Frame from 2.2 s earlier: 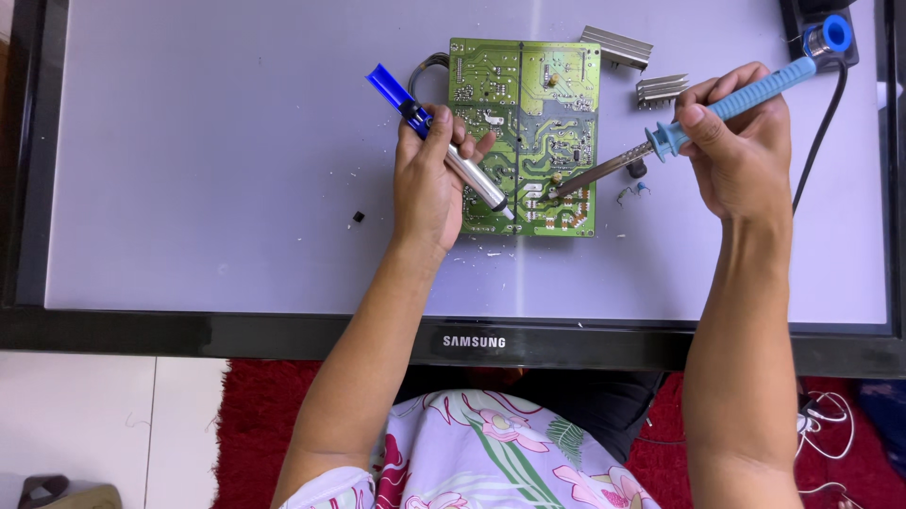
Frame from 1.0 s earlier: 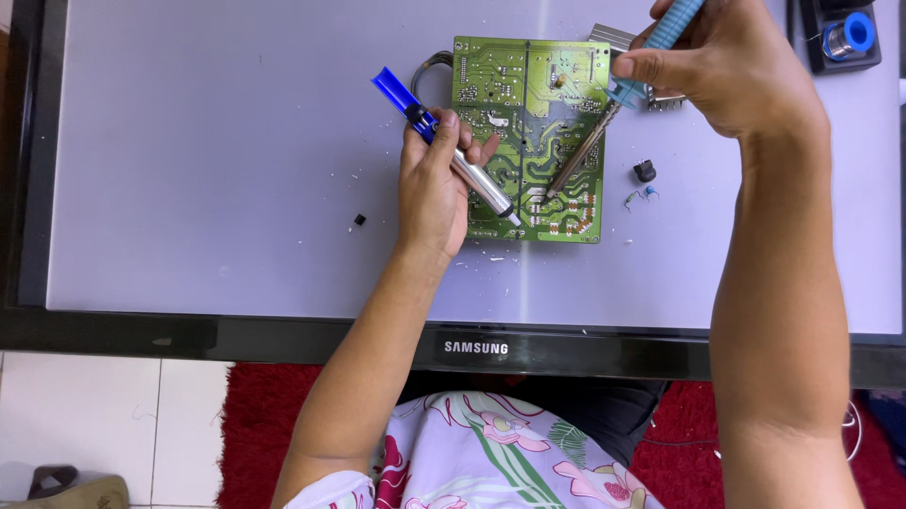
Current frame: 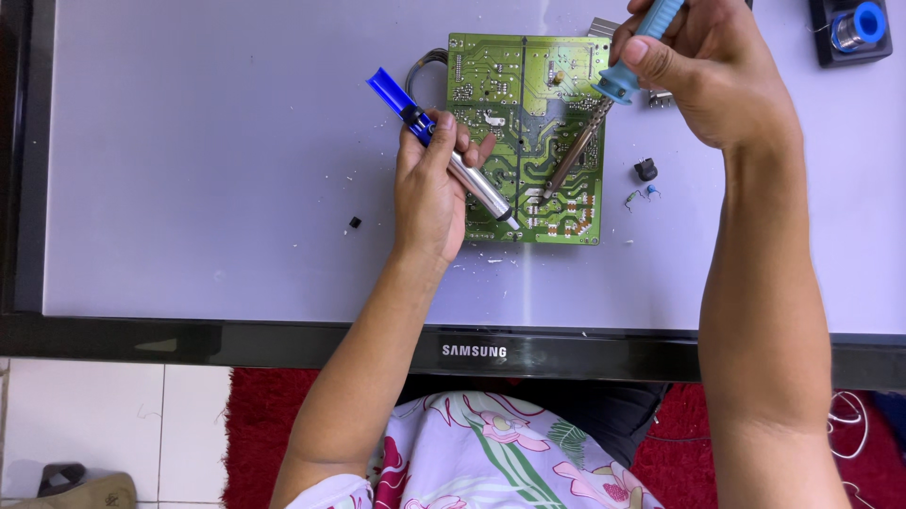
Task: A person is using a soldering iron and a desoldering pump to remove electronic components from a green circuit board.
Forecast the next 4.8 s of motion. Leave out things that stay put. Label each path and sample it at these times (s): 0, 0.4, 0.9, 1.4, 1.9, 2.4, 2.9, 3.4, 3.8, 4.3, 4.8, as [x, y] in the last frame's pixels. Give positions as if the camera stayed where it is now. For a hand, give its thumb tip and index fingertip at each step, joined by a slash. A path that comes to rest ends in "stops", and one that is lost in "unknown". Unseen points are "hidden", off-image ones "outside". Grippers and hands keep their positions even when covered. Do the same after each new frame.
light blue soldering iron: [620, 81] [656, 107] [691, 155] [694, 194] [692, 238] [695, 246] [692, 243] [693, 233] [695, 220] [694, 222] [696, 212]
right hand: [626, 51]/[639, 14] [663, 75]/[716, 48] [713, 128]/[758, 123] [725, 173]/[761, 187] [724, 223]/[759, 248] [733, 238]/[761, 259] [726, 231]/[759, 253] [726, 229]/[771, 233] [725, 206]/[763, 222] [726, 210]/[769, 220] [731, 192]/[759, 213]

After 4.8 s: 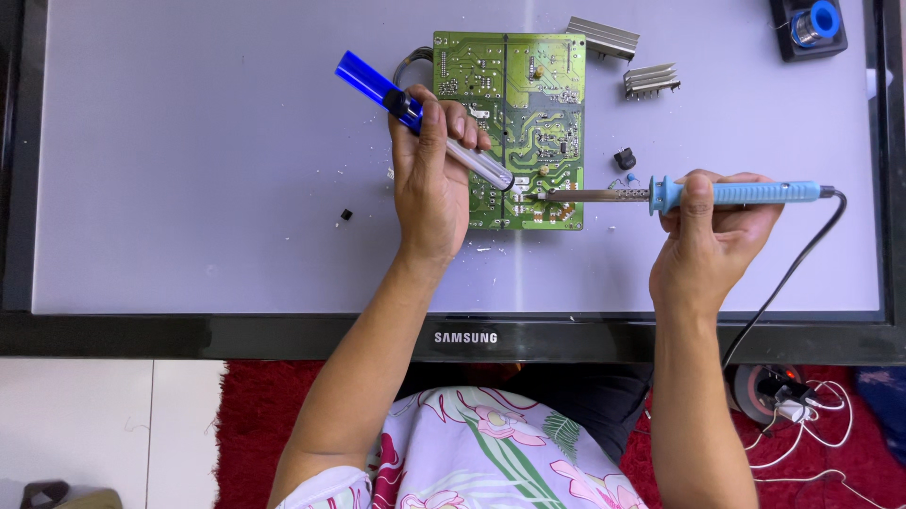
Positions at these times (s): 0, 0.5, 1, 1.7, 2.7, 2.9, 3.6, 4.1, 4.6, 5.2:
light blue soldering iron: [671, 195] [673, 203] [670, 202] [671, 200] [669, 202] [674, 204] [669, 209] [669, 213] [667, 213] [709, 221]
blue and silver desoldering pump: [433, 131] [433, 129] [433, 130] [433, 131] [455, 136] [462, 135] [461, 137] [466, 138] [441, 132] [512, 148]
left hand: [433, 113]/[434, 102] [435, 113]/[438, 102] [435, 114]/[440, 103] [436, 114]/[442, 105] [471, 126]/[471, 116] [481, 126]/[481, 117] [474, 128]/[477, 120] [482, 129]/[482, 122] [457, 121]/[458, 116] [545, 167]/[547, 149]
right hand: [702, 174]/[730, 194] [708, 184]/[737, 203] [706, 182]/[737, 201] [704, 179]/[742, 200] [695, 187]/[746, 196] [703, 186]/[738, 204] [699, 194]/[738, 206] [700, 201]/[735, 214] [698, 201]/[736, 213] [749, 216]/[778, 238]

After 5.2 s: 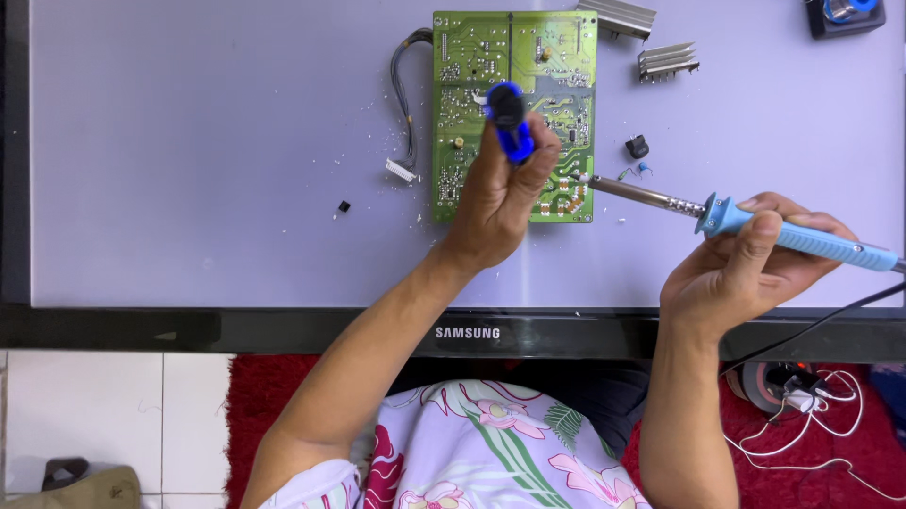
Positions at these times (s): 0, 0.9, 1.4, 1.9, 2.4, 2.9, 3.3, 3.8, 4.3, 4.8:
light blue soldering iron: [726, 216] [702, 202] [693, 187] [676, 193] [674, 193] [671, 192] [667, 181] stops
blue and silver desoldering pump: [517, 139] [316, 111] [351, 91] [380, 95] [382, 97] [385, 97] [391, 99] [396, 101] [404, 103] [412, 106]
left hand: [551, 159]/[554, 139] [278, 88]/[336, 122] [354, 77]/[348, 49] [382, 79]/[391, 61] [387, 79]/[396, 65] [392, 82]/[400, 68] [398, 83]/[406, 71] [404, 85]/[412, 72] [411, 87]/[419, 74] [419, 91]/[430, 78]
right hand: [770, 212]/[800, 236] [747, 189]/[775, 199] [736, 167]/[759, 182] [713, 173]/[739, 191] [709, 175]/[740, 190] [707, 172]/[746, 184] [697, 160]/[751, 166] [700, 140]/[751, 145] [691, 150]/[750, 145] [696, 156]/[750, 156]

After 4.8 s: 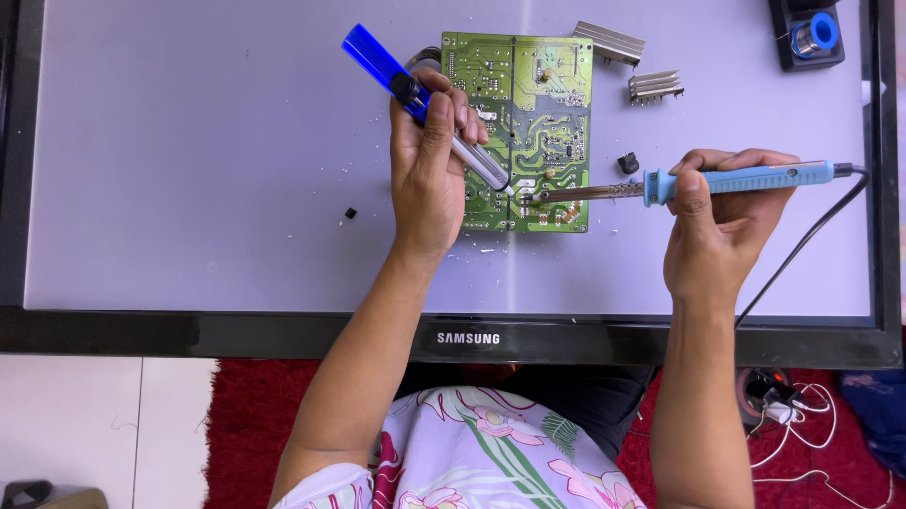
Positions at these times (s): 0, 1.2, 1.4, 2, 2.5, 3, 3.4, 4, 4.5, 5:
light blue soldering iron: [665, 187] [668, 195] [667, 195] [666, 202] [674, 212] [663, 219] [663, 221] [664, 206] stops
left hand: [439, 102]/[448, 91] [426, 102]/[436, 87] [426, 101]/[436, 85] [430, 100]/[440, 88] [429, 101]/[439, 88] [429, 100]/[436, 87] [427, 101]/[437, 89] [430, 100]/[440, 88] [456, 110]/[462, 95] [460, 111]/[469, 95]
right hand: [688, 169]/[737, 170] [690, 177]/[729, 181] [691, 178]/[729, 183] [691, 187]/[730, 197] [704, 202]/[744, 211] [693, 210]/[728, 219] [693, 213]/[729, 222] [695, 193]/[734, 201] [694, 197]/[730, 203] [692, 203]/[731, 211]

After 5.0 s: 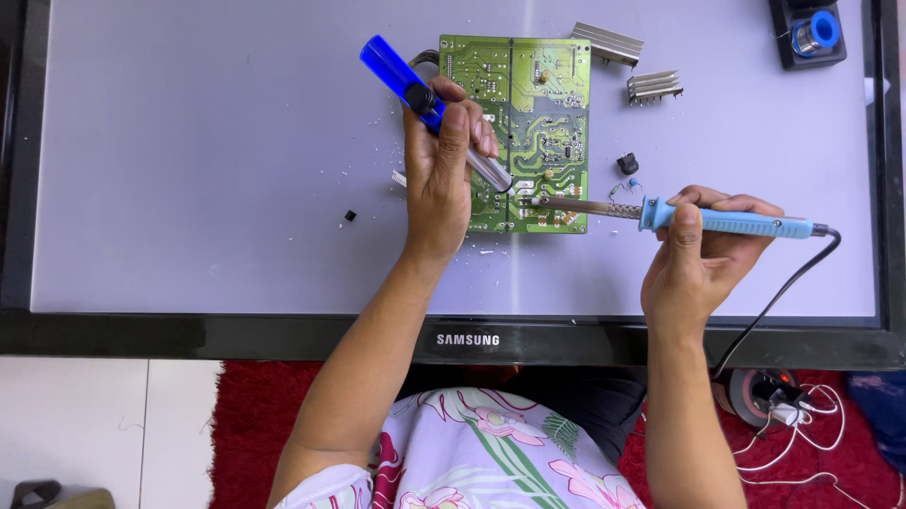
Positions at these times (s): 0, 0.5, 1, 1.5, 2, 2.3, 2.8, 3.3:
light blue soldering iron: [661, 215] [656, 237] [652, 245] [653, 242] [661, 203] [661, 172] [657, 234] [655, 243]
left hand: [455, 114]/[464, 99] [461, 114]/[466, 102] [466, 119]/[471, 105] [467, 117]/[472, 107] [472, 121]/[477, 107] stops
right hand: [689, 205]/[729, 212] [682, 229]/[721, 241] [678, 241]/[713, 254] [680, 235]/[715, 248] [689, 186]/[724, 200] [686, 144]/[728, 151] [686, 225]/[724, 237] [686, 243]/[721, 255]

